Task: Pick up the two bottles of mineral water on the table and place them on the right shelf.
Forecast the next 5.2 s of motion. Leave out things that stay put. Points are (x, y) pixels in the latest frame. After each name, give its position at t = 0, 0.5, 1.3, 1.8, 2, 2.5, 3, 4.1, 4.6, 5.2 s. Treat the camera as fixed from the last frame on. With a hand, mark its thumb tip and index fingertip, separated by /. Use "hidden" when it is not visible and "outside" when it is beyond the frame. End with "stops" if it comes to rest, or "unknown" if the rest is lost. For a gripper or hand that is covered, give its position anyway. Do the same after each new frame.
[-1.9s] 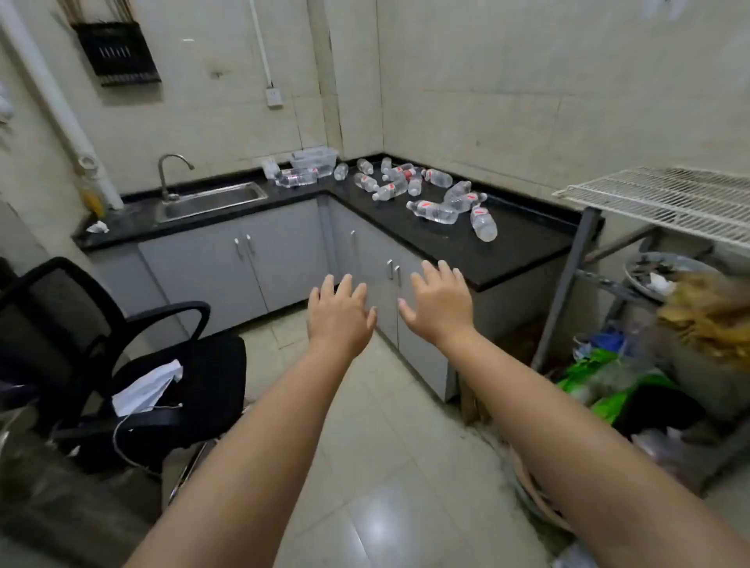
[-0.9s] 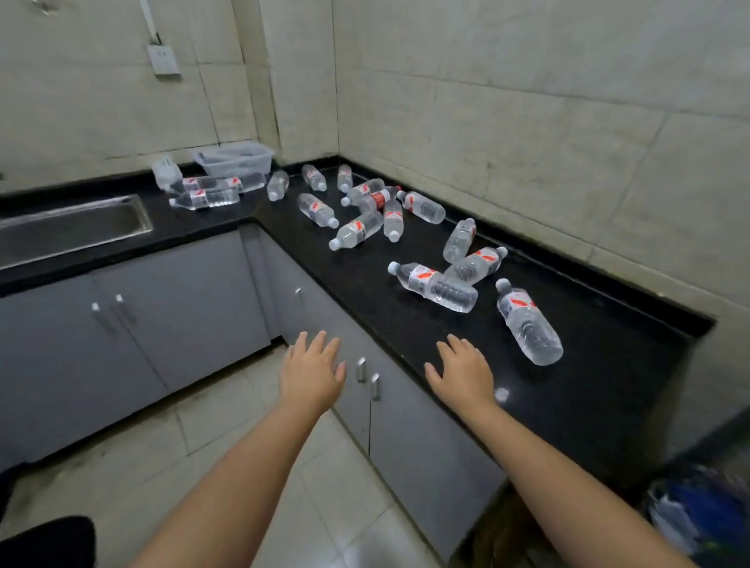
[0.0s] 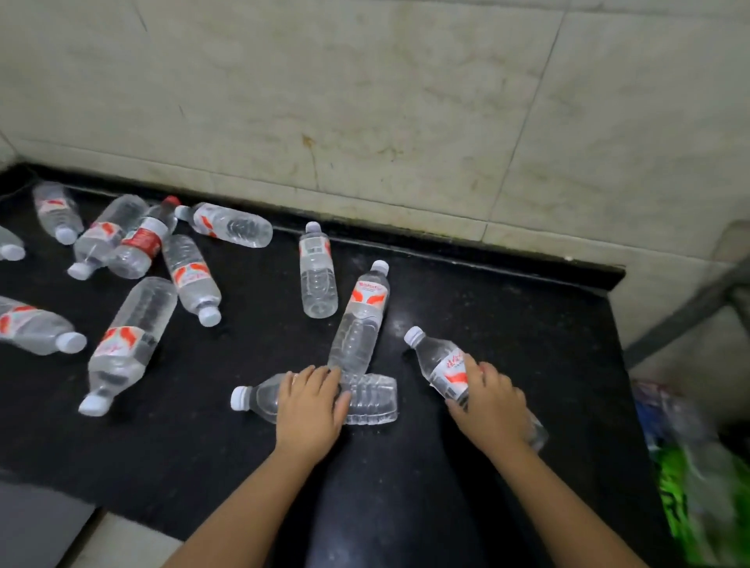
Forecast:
clear water bottle with white cap: (319, 398) (315, 418) (310, 470) (295, 463) (294, 463) (667, 420) outside outside outside outside
clear water bottle with white cap: (475, 388) (462, 405) (438, 480) (437, 471) (438, 507) outside hidden outside outside outside
left hand: (346, 400)/(335, 399) (342, 407)/(335, 405) (326, 427)/(297, 391) (332, 443)/(326, 395) (329, 438)/(324, 388) (704, 413)/outside unknown
right hand: (447, 392)/(469, 346) (431, 411)/(457, 361) (389, 434)/(421, 393) (386, 438)/(414, 396) (400, 459)/(435, 416) outside unknown

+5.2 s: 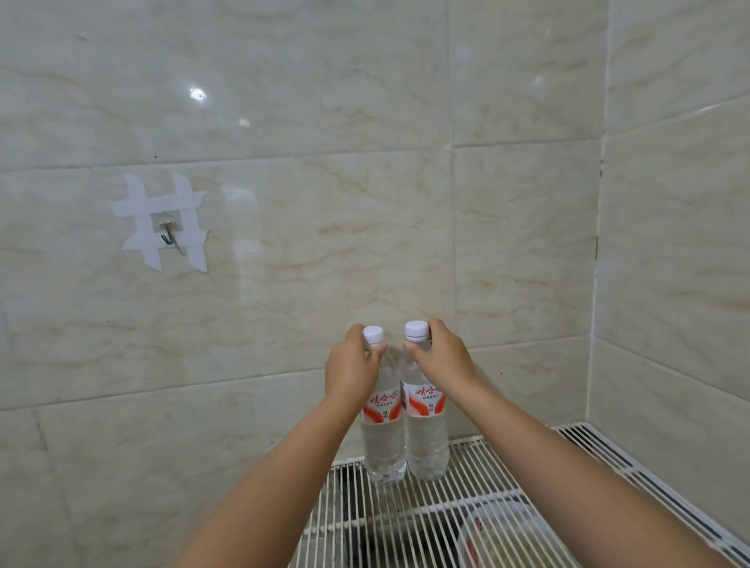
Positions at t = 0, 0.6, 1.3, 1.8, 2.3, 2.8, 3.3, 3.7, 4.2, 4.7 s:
left hand: (381, 339)/(368, 334) (327, 364)/(317, 335) unknown
right hand: (406, 340)/(417, 330) (403, 353)/(417, 314) unknown

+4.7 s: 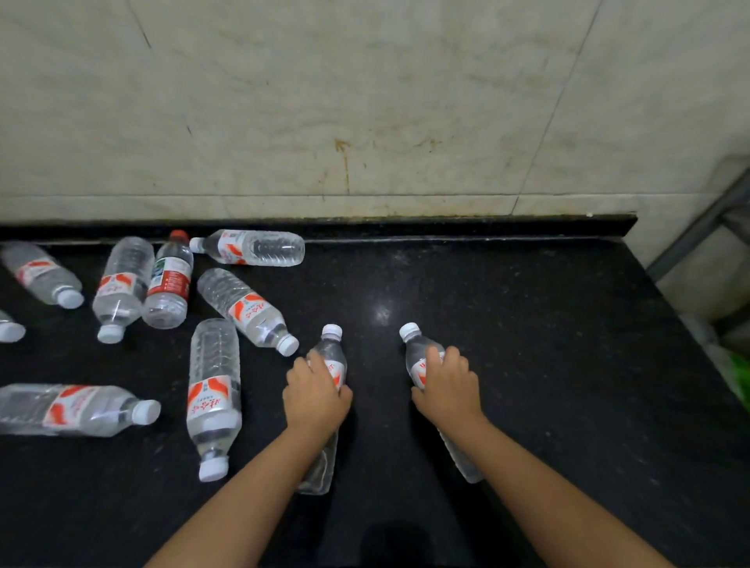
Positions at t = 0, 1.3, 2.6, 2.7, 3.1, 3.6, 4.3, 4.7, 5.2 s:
clear water bottle with white cap: (322, 410) (589, 417) outside outside outside outside outside stops
clear water bottle with white cap: (441, 402) outside outside outside outside outside outside outside outside
left hand: (344, 384)/(312, 352) (657, 433)/(624, 351) outside outside outside outside outside outside outside
right hand: (415, 386)/(428, 352) outside outside outside outside outside outside outside outside

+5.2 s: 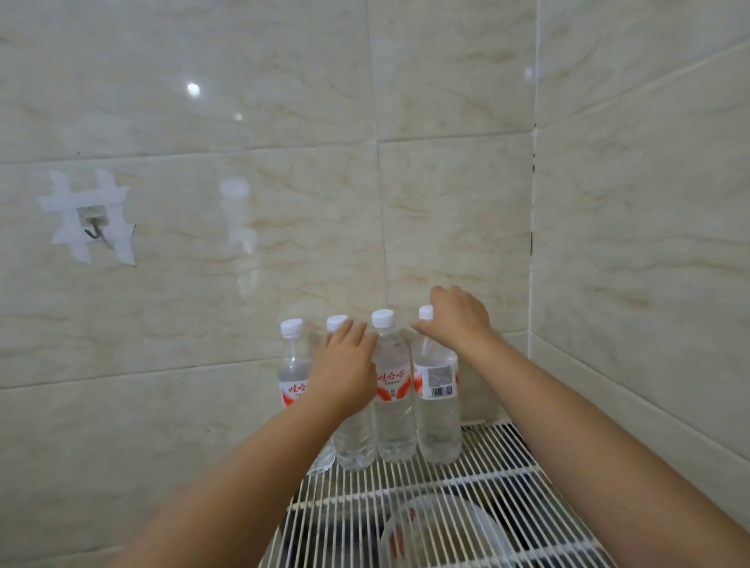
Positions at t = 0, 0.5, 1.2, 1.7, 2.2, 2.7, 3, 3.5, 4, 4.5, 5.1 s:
left hand: (371, 353)/(373, 317) (360, 346)/(336, 306) (352, 349)/(335, 307) (316, 368)/(304, 321) outside unknown
right hand: (412, 320)/(435, 303) (416, 317)/(438, 309) (414, 323)/(420, 319) (411, 338)/(428, 298) outside unknown

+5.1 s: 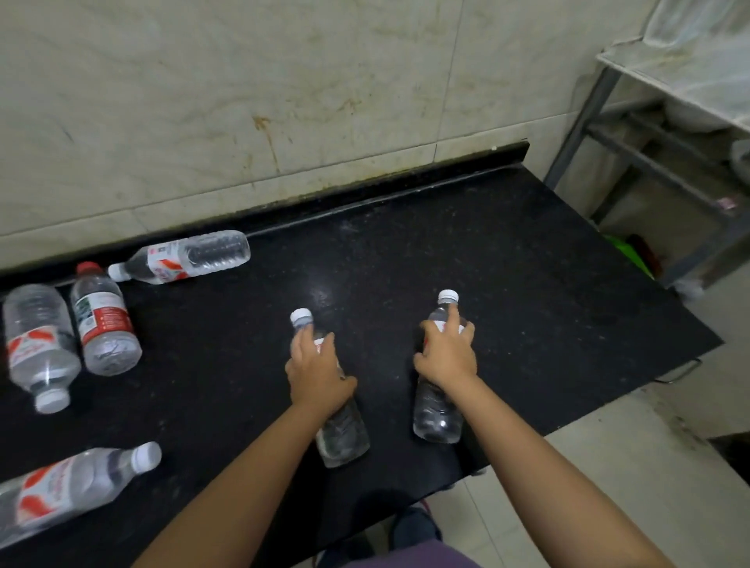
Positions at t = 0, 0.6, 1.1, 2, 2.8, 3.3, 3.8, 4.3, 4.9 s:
clear water bottle with white cap: (328, 388) (322, 400) (323, 399) outside outside outside outside outside outside
clear water bottle with white cap: (442, 369) (435, 393) (439, 391) outside outside outside outside outside outside
left hand: (350, 374)/(329, 330) (343, 380)/(301, 352) (344, 370)/(307, 335) outside outside outside outside outside outside
right hand: (417, 355)/(419, 326) (404, 370)/(418, 326) (407, 370)/(419, 336) outside outside outside outside outside outside

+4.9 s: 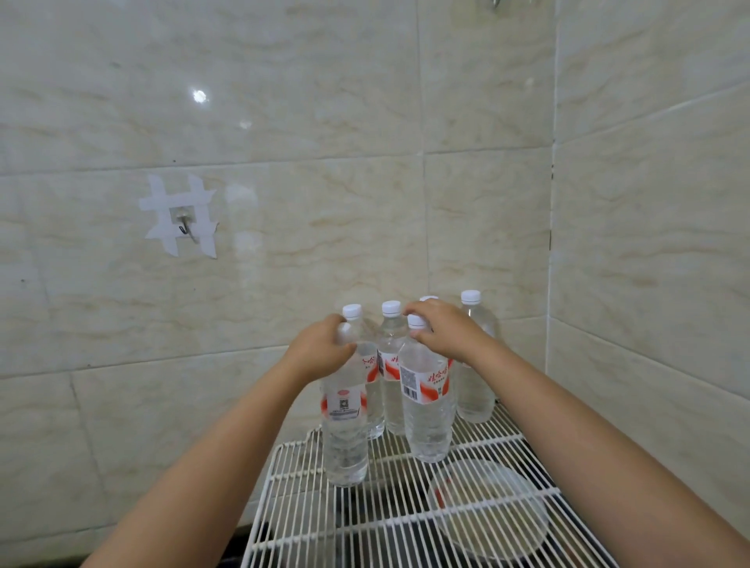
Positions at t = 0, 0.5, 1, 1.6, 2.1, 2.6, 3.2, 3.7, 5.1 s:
clear water bottle with white cap: (345, 405) (353, 421) (366, 395) (366, 388) (364, 388) (363, 387) (361, 393) hidden hidden
clear water bottle with white cap: (425, 389) (431, 397) (419, 388) (408, 386) (404, 386) (404, 385) (405, 390) hidden hidden
left hand: (352, 340)/(343, 320) (373, 337)/(345, 318) (370, 328)/(350, 308) (374, 329)/(366, 309) (372, 327)/(364, 313) (372, 333)/(356, 301) (106, 468)/(105, 426) unknown
right hand: (410, 328)/(400, 309) (407, 336)/(403, 311) (410, 328)/(409, 318) (395, 326)/(395, 305) (393, 327)/(391, 308) (391, 325)/(387, 303) (180, 413)/(203, 378) unknown

